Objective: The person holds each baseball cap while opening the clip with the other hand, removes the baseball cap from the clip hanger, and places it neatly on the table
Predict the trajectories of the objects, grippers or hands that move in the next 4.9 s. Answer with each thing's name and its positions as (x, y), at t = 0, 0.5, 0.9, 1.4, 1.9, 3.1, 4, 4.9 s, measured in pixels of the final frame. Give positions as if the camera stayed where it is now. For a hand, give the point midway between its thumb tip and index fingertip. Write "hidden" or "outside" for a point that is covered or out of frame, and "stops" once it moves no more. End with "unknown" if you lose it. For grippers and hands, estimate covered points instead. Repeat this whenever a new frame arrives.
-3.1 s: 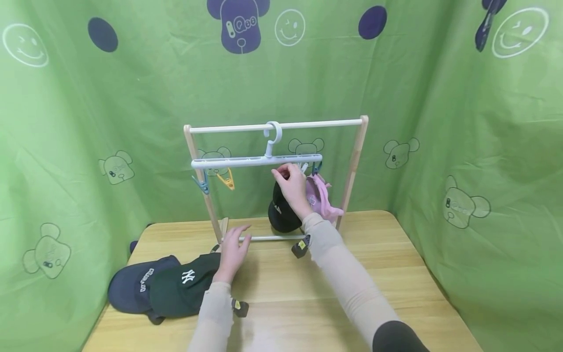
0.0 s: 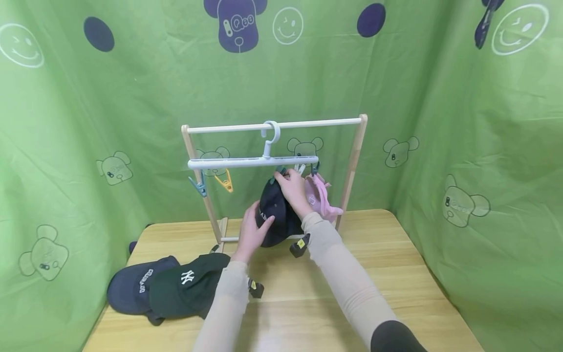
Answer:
left hand: (280, 207) (278, 203) (279, 202) (279, 204) (275, 204) (265, 200) stops

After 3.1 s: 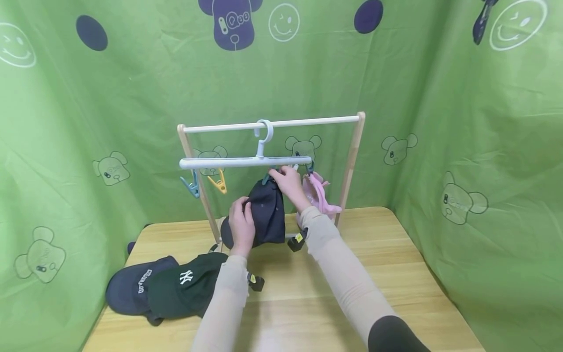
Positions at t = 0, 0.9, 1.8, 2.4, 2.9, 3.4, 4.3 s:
black baseball cap: (265, 213) (265, 214) (266, 215) (266, 216) (265, 217) (263, 221) (260, 224)

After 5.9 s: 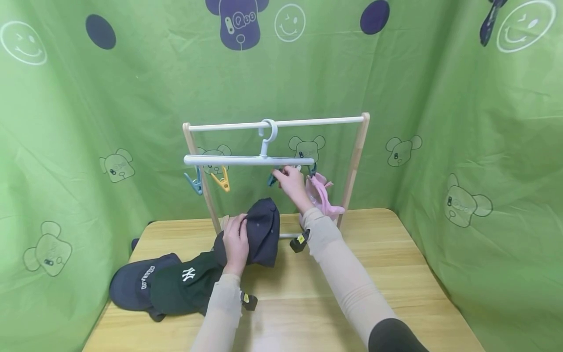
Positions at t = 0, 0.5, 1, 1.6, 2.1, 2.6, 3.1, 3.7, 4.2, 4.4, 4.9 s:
black baseball cap: (259, 234) (258, 239) (257, 243) (256, 248) (256, 252) (256, 258) (256, 263) (257, 268) stops
left hand: (260, 216) (260, 220) (259, 224) (259, 228) (259, 232) (261, 238) (263, 242) (265, 245) (267, 248) stops

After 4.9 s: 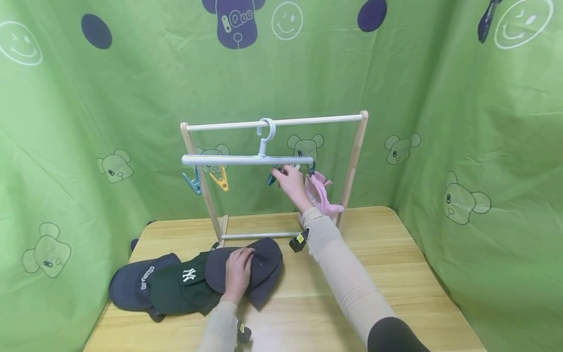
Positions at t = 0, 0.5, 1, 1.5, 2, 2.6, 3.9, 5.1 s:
left hand: (268, 251) (270, 254) (271, 256) (271, 258) (271, 259) (271, 259) (270, 249) (281, 236)
right hand: (289, 174) (289, 174) (289, 174) (289, 174) (290, 174) (290, 174) (289, 173) (315, 170)

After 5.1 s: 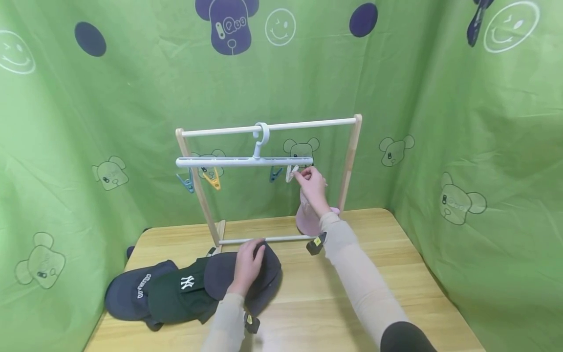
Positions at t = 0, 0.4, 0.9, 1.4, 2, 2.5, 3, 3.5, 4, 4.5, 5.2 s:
black baseball cap: (262, 278) (231, 274) stops
pink baseball cap: (308, 212) (308, 212) (308, 212) (308, 212) (305, 206) (304, 205) (303, 205) (298, 208) (295, 209) (294, 204) (290, 203)
light blue clip hanger: (255, 161) (255, 161) (255, 161) (255, 161) (251, 160) (250, 160) (249, 159) (250, 160) (245, 161) (242, 163) (239, 163)
left hand: (278, 240) (283, 235) (288, 228) (291, 226) (292, 224) (290, 224) (291, 224) (293, 220) (297, 218) (304, 218) (302, 215)
right hand: (311, 173) (320, 172) (324, 171) (319, 173) (314, 173) (312, 173) (311, 172) (314, 171) (311, 170) stops

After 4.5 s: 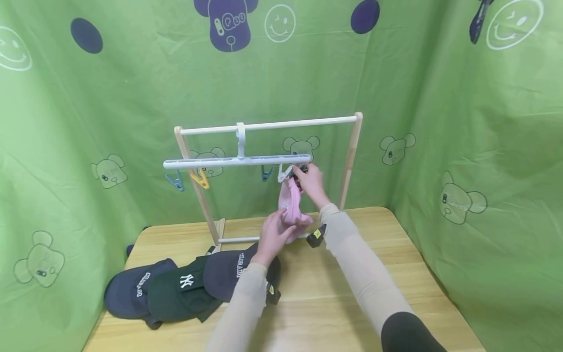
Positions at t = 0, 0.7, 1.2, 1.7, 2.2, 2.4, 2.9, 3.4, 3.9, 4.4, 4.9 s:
pink baseball cap: (292, 205) (289, 204) (286, 203) (281, 203) (275, 205) stops
left hand: (304, 216) (301, 214) (298, 213) (294, 213) (291, 212) (290, 212) (288, 214) stops

